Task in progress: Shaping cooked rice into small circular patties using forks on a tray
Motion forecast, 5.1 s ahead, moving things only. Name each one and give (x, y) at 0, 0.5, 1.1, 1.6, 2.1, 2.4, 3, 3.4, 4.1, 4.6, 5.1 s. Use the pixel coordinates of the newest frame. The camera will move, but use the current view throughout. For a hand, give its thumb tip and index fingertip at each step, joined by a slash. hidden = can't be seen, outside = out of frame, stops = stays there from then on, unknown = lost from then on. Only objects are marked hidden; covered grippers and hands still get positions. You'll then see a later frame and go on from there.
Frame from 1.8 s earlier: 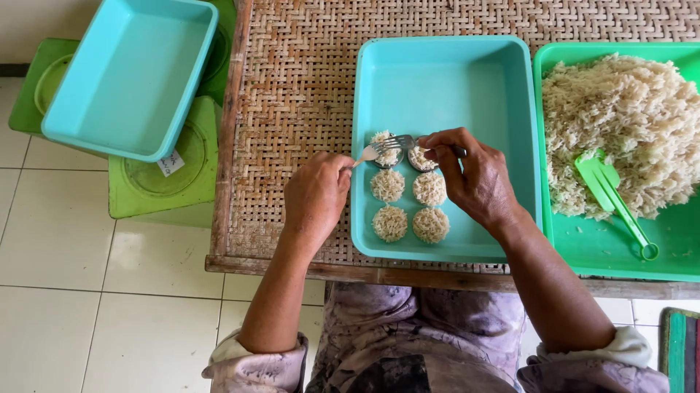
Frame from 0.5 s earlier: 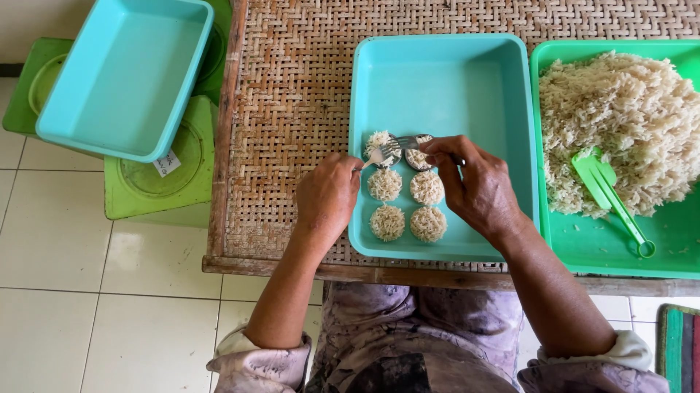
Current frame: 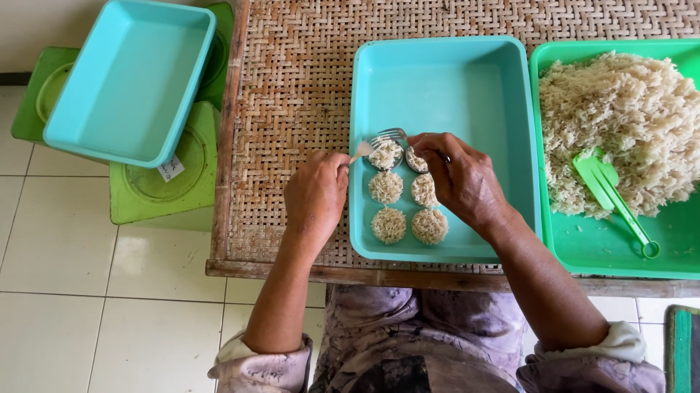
metal fork: (415, 140) (425, 142) (425, 145) (419, 144) (422, 144) (423, 144) (425, 140) (419, 139) (435, 136) (428, 151) (428, 148)
right hand: (427, 151)/(419, 147) (437, 149)/(428, 146) (439, 151)/(429, 148) (432, 152)/(424, 149) (433, 152)/(426, 150) (436, 149)/(427, 147) (442, 140)/(432, 138) (431, 147)/(422, 144) (445, 141)/(436, 138) (446, 151)/(433, 148) (447, 151)/(435, 150)

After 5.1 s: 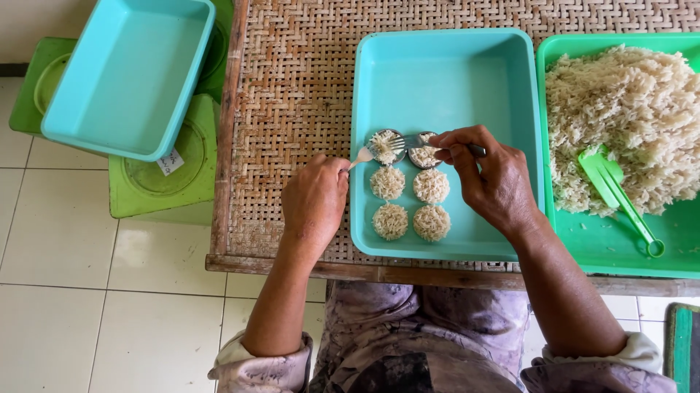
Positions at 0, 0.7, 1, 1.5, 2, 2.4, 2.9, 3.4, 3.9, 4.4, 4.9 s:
metal fork: (353, 164) (356, 167) (355, 168) (363, 153) (359, 150) (355, 153) (350, 158) (352, 157) (340, 156) (341, 165) (344, 166)
metal fork: (433, 143) (435, 139) (428, 136) (426, 137) (424, 131) (428, 130) (413, 136) (413, 133) (402, 138) (406, 138) (411, 138)
left hand: (339, 175)/(342, 167) (342, 177)/(346, 170) (344, 178)/(347, 171) (349, 161)/(353, 155) (346, 160)/(349, 153) (345, 163)/(347, 156) (337, 168)/(339, 160) (340, 165)/(343, 158) (326, 166)/(328, 157) (328, 174)/(330, 165) (333, 177)/(335, 168)
right hand: (452, 146)/(439, 145) (452, 143)/(440, 142) (443, 138)/(431, 135) (443, 138)/(433, 138) (437, 134)/(427, 131) (440, 132)/(429, 129) (427, 138)/(417, 136) (425, 137)/(414, 135) (416, 142)/(405, 140) (420, 139)/(408, 135) (425, 137)/(413, 136)

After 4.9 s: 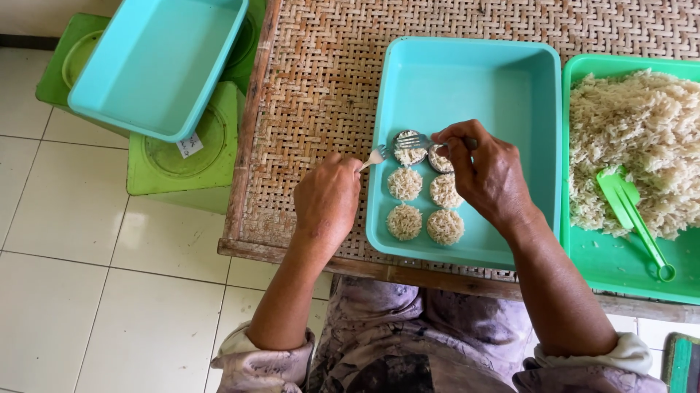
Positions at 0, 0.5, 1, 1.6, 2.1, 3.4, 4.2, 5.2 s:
metal fork: (364, 165) (372, 168) (382, 164) (375, 167) (375, 168) (374, 167) (372, 157) (379, 164)
metal fork: (436, 142) (443, 151) (445, 148) (456, 146) (446, 151) (447, 151) (443, 152) (441, 141)
left hand: (352, 175)/(355, 167) (359, 177)/(362, 169) (370, 172)/(373, 164) (362, 174)/(365, 167) (362, 176)/(366, 168) (361, 176)/(364, 169) (361, 168)/(364, 160) (365, 175)/(369, 166)
right hand: (451, 142)/(439, 141) (461, 150)/(448, 148) (467, 147)/(455, 145) (474, 145)/(463, 145) (461, 153)/(450, 149) (458, 155)/(449, 151) (455, 157)/(445, 152) (458, 144)/(448, 140)

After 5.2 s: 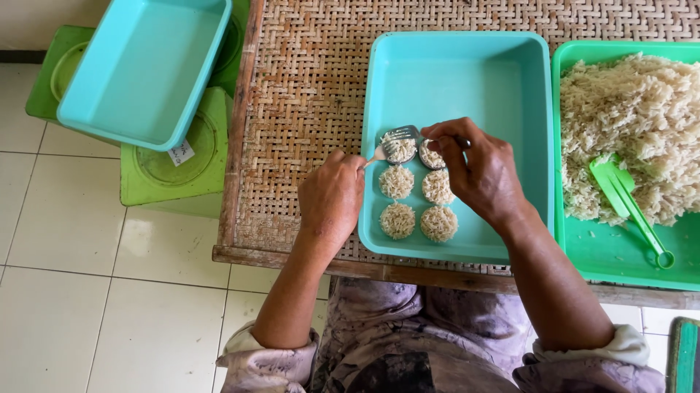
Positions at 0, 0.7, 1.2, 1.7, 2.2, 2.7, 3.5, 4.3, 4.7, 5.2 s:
metal fork: (369, 162) (361, 159) (370, 160) (366, 164) (362, 166) (364, 165) (392, 166) (430, 171) (418, 165) (408, 167)
metal fork: (428, 135) (425, 135) (442, 135) (446, 142) (438, 148) (433, 149) (469, 121) (408, 178) (398, 176) (386, 176)
green plastic scoop: (629, 204) (629, 204) (629, 204) (629, 204) (629, 204) (629, 204) (629, 204) (658, 205) (682, 208) outside
left hand: (355, 173)/(358, 164) (348, 169)/(351, 159) (354, 168)/(357, 161) (351, 175)/(354, 167) (347, 176)/(349, 168) (350, 175)/(353, 166) (385, 180)/(391, 170) (416, 187)/(422, 186) (402, 185)/(409, 182) (392, 184)/(400, 181)
right hand: (445, 138)/(434, 134) (439, 140)/(430, 137) (459, 136)/(447, 136) (460, 144)/(448, 143) (452, 147)/(440, 144) (449, 149)/(438, 147) (476, 165)/(462, 167) (645, 222)/(660, 215) (679, 226)/(687, 220) outside

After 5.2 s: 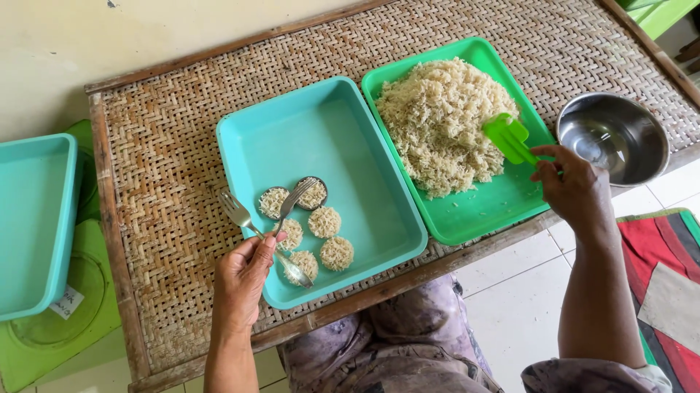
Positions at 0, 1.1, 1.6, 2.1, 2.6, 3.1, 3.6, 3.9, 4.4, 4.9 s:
metal fork: (280, 222) (254, 223) (230, 232) (242, 230) (237, 229) (255, 223) (256, 225) (253, 230) (249, 229) (237, 229)
metal fork: (264, 238) (241, 233) (217, 237) (231, 237) (227, 236) (238, 234) (238, 235) (236, 238) (234, 238) (222, 237)
green plastic scoop: (529, 156) (454, 168) (297, 205) (295, 197) (381, 168) (530, 163) (499, 165) (505, 159) (509, 156) (378, 184)
left hand: (271, 243)/(281, 236) (252, 233)/(260, 232) (221, 242)/(225, 244) (233, 242)/(232, 240) (235, 238)/(236, 252) (249, 240)/(243, 237) (249, 241)/(242, 237) (247, 243)/(240, 240) (244, 241)/(240, 239) (232, 242)/(229, 241)
right hand: (545, 164)/(537, 150) (472, 178)/(463, 161) (325, 206)/(306, 199) (324, 202)/(307, 195) (405, 185)/(396, 163) (531, 178)/(536, 155) (504, 177)/(502, 160) (514, 174)/(512, 156) (520, 172)/(519, 154) (402, 201)/(392, 178)

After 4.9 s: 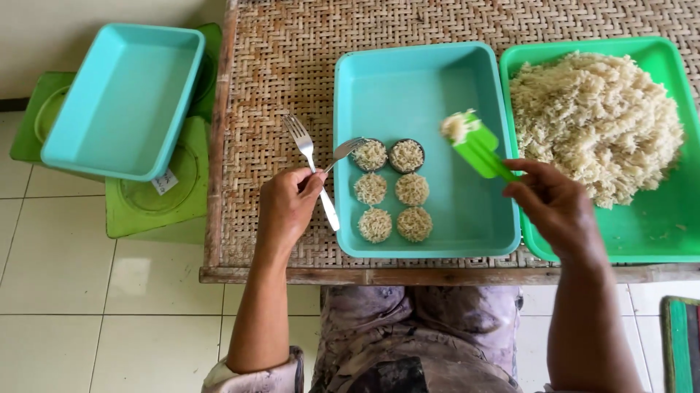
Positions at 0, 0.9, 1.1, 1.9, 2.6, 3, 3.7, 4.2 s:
metal fork: (329, 167) (362, 168) (367, 165) (363, 169) (348, 170) (335, 168) (325, 162) (330, 165)
metal fork: (314, 170) (354, 169) (354, 167) (347, 171) (334, 171) (321, 174) (312, 166) (318, 170)
green plastic scoop: (498, 167) (453, 167) (451, 171) (667, 198) (658, 179) (627, 178) (406, 161) (413, 164)
left hand: (323, 178)/(318, 176) (357, 178)/(352, 179) (361, 177)/(356, 185) (355, 180)/(350, 175) (341, 180)/(335, 174) (331, 180)/(325, 184) (316, 170)/(313, 171) (321, 174)/(318, 173)
right hand: (511, 193)/(509, 165) (467, 184)/(460, 168) (463, 187)/(456, 170) (662, 212)/(678, 191) (652, 202)/(669, 182) (625, 203)/(636, 180) (422, 170)/(415, 166) (429, 175)/(421, 165)

